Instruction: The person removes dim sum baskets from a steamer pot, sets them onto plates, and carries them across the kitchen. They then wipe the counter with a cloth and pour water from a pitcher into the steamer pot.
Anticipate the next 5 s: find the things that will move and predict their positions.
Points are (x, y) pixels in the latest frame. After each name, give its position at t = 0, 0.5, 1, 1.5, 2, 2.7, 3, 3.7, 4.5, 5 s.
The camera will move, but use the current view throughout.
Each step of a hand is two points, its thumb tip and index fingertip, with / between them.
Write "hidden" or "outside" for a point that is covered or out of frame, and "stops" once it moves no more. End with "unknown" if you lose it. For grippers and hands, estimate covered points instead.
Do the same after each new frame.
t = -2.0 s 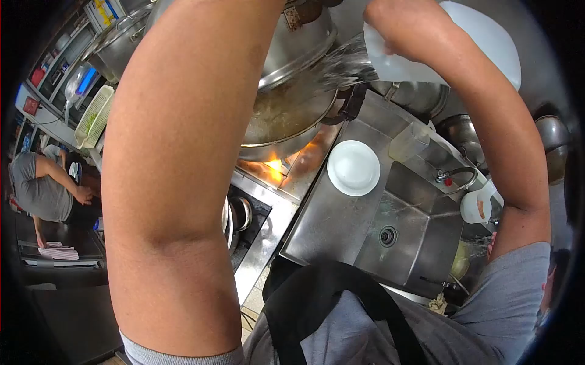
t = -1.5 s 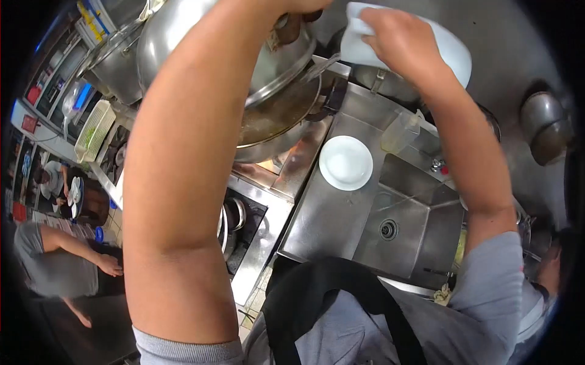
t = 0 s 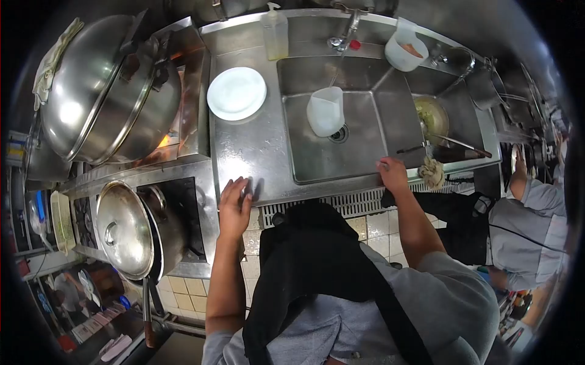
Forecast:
left hand: (249, 196)/(246, 181) (264, 184)/(249, 167) (263, 183)/(249, 166) unknown

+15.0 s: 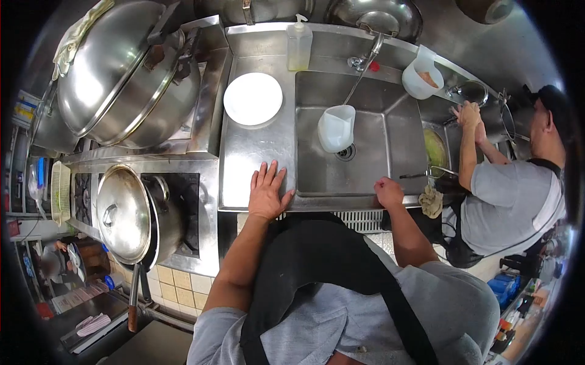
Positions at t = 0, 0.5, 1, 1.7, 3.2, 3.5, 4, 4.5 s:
right hand: (375, 181)/(379, 181) (339, 128)/(343, 129) (348, 91)/(353, 85) (354, 80)/(357, 85) (375, 190)/(379, 193) stops

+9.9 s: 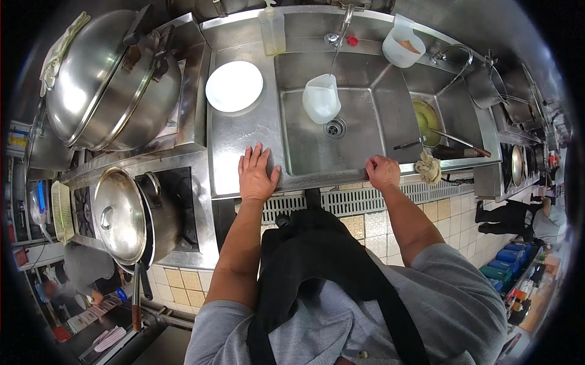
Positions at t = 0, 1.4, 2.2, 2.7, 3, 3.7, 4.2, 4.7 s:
right hand: (368, 161)/(374, 165) (368, 161)/(372, 164) (368, 162)/(372, 165) (365, 169)/(371, 168) (361, 182)/(371, 166) stops

